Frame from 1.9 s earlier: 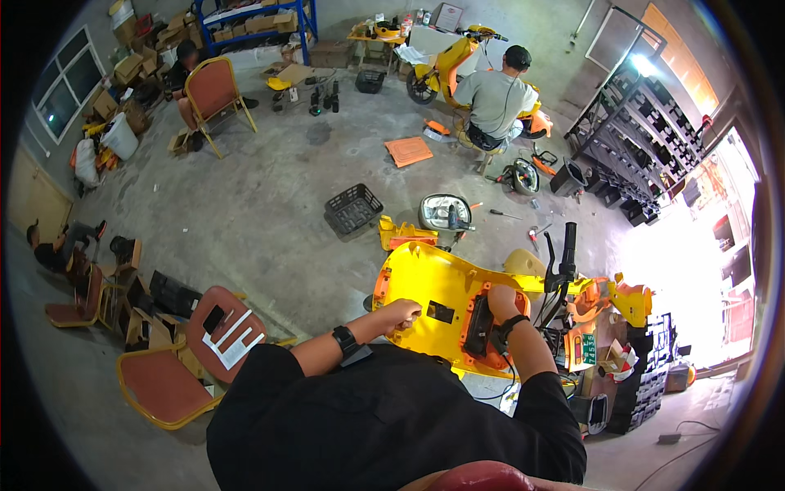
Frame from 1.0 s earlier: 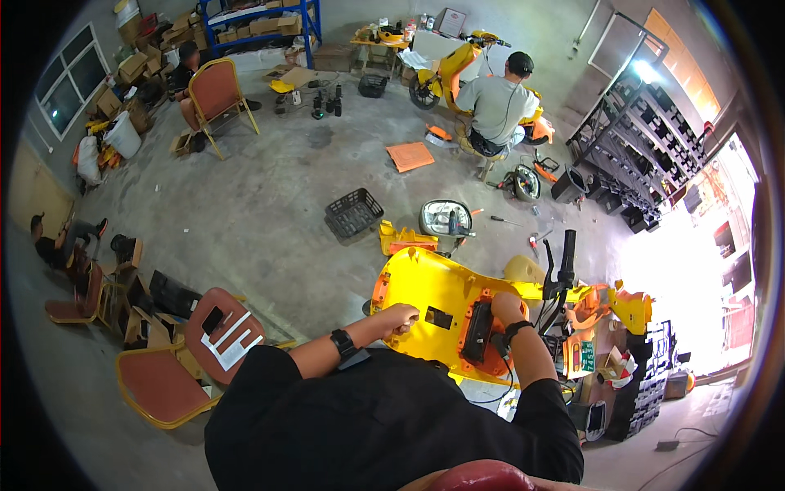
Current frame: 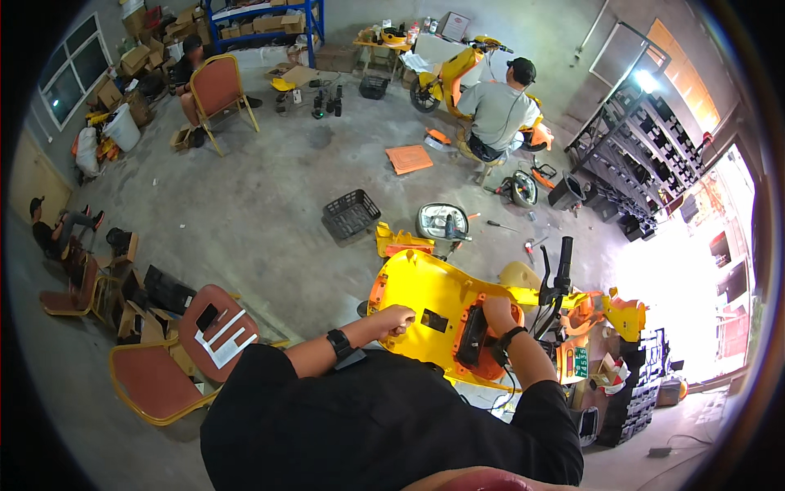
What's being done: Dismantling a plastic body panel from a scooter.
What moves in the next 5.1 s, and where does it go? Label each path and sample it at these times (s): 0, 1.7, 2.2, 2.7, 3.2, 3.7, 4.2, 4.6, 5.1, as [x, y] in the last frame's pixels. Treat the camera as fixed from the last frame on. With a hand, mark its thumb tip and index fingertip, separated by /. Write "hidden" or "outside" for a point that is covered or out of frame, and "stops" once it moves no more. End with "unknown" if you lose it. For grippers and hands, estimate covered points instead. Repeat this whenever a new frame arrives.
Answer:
left hand: [413, 315]/[411, 321] [409, 315]/[408, 322] [409, 316]/[408, 322] [410, 315]/[409, 321] [410, 315]/[410, 321] [413, 310]/[416, 319] [410, 312]/[404, 320] [352, 284]/[347, 295] [378, 317]/[380, 319]
right hand: [488, 308]/[489, 308] [489, 307]/[490, 309] [485, 305]/[487, 309] [491, 307]/[491, 308] [489, 305]/[489, 303] [418, 311]/[420, 307] [460, 327]/[461, 322] [466, 335]/[476, 341] [466, 337]/[473, 342]

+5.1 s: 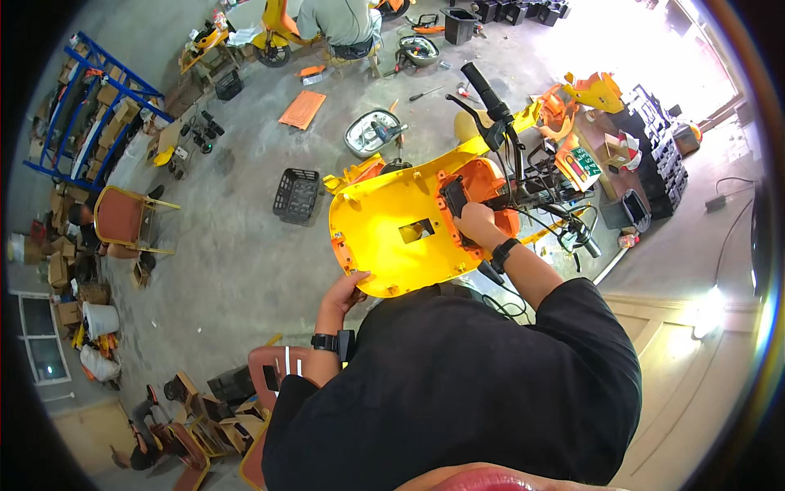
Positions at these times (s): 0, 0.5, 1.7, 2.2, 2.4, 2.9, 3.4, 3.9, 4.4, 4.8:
yellow plastic body panel with orange trim: [407, 225] [409, 223] [246, 300] [270, 355] [281, 360] [291, 349] [292, 359] [291, 362] [299, 351] [299, 343]
left hand: [367, 270]/[372, 270] [356, 276]/[361, 269] [213, 359]/[212, 339] [254, 393]/[255, 396] [267, 392]/[267, 395] [283, 368]/[283, 371] [297, 353]/[296, 356] [297, 352]/[297, 355] [292, 358]/[295, 363] [284, 356]/[289, 360]
right hand: [458, 220]/[469, 218] [461, 217]/[477, 215] [464, 211]/[481, 211] [456, 211]/[466, 206] [454, 210]/[464, 206] [452, 212]/[463, 208] [453, 204]/[468, 203] [458, 197]/[472, 198] [463, 286]/[471, 285] [504, 298]/[506, 300]

